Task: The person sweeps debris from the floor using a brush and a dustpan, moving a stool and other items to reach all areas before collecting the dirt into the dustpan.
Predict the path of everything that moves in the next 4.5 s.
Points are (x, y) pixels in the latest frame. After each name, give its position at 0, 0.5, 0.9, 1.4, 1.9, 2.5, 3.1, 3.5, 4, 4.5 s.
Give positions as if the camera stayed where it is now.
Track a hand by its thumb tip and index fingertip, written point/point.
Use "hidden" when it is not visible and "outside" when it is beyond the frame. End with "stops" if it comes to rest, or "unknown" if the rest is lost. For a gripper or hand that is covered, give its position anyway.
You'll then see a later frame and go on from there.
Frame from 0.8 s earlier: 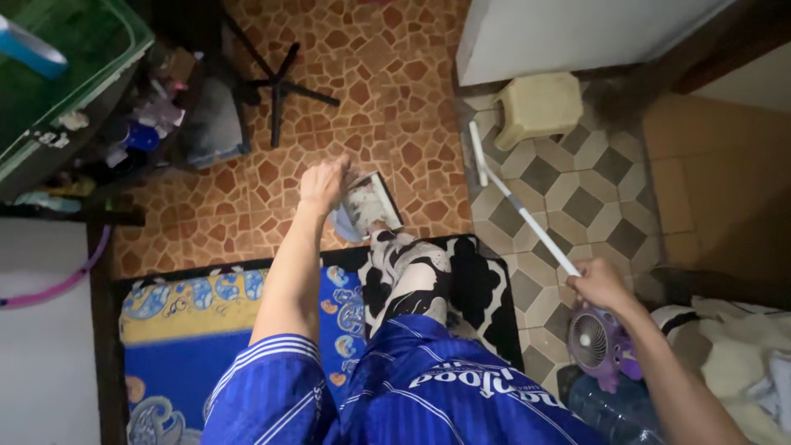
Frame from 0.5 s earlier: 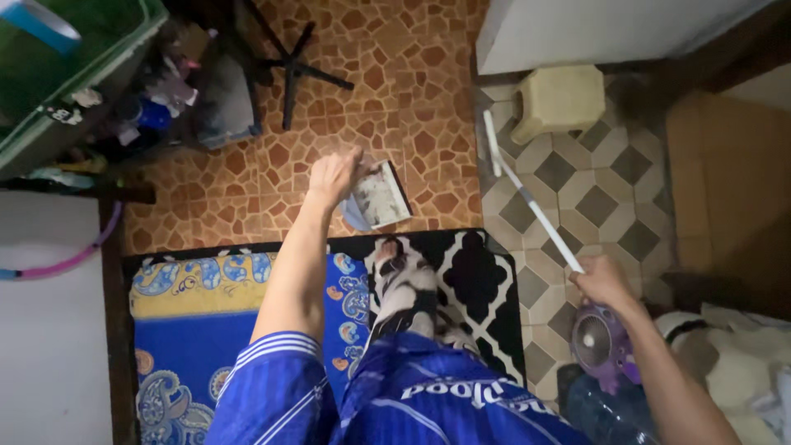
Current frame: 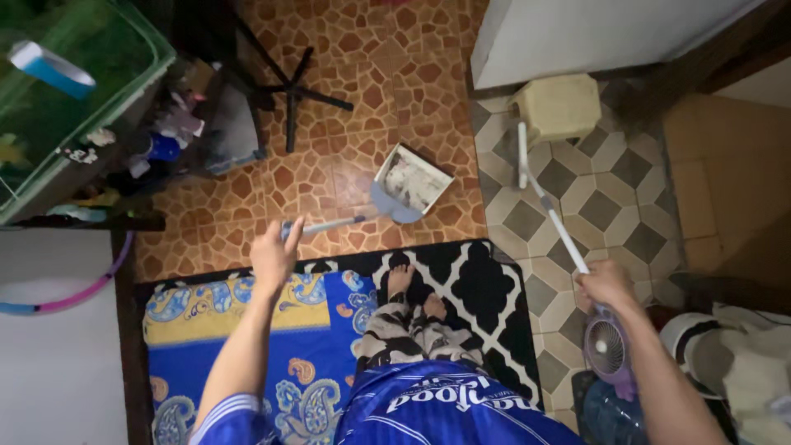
long-handled grey and white dustpan: (409, 185) (383, 132) (354, 133) (350, 125) (382, 145) (404, 143) (418, 109) (422, 105) (469, 105) (500, 93)
white broom with blue-grey grip: (551, 215) (505, 184) (486, 172) (469, 130) (444, 138) (463, 129) (478, 81) (490, 56) (533, 32) (540, 6)
left hand: (303, 223)/(290, 228) (335, 191)/(331, 205) (361, 194)/(351, 196) (392, 169)/(384, 150) (427, 160)/(405, 114) (448, 169)/(454, 121) (466, 128)/(465, 103) (472, 120)/(468, 92) (495, 111)/(485, 77) (520, 57)/(510, 14)
right hand: (580, 276)/(581, 271) (536, 239)/(536, 236) (512, 231)/(513, 222) (519, 172)/(503, 151) (478, 144)/(473, 161) (484, 97)/(504, 129) (501, 33)/(522, 61) outside/(529, 31) outside outside

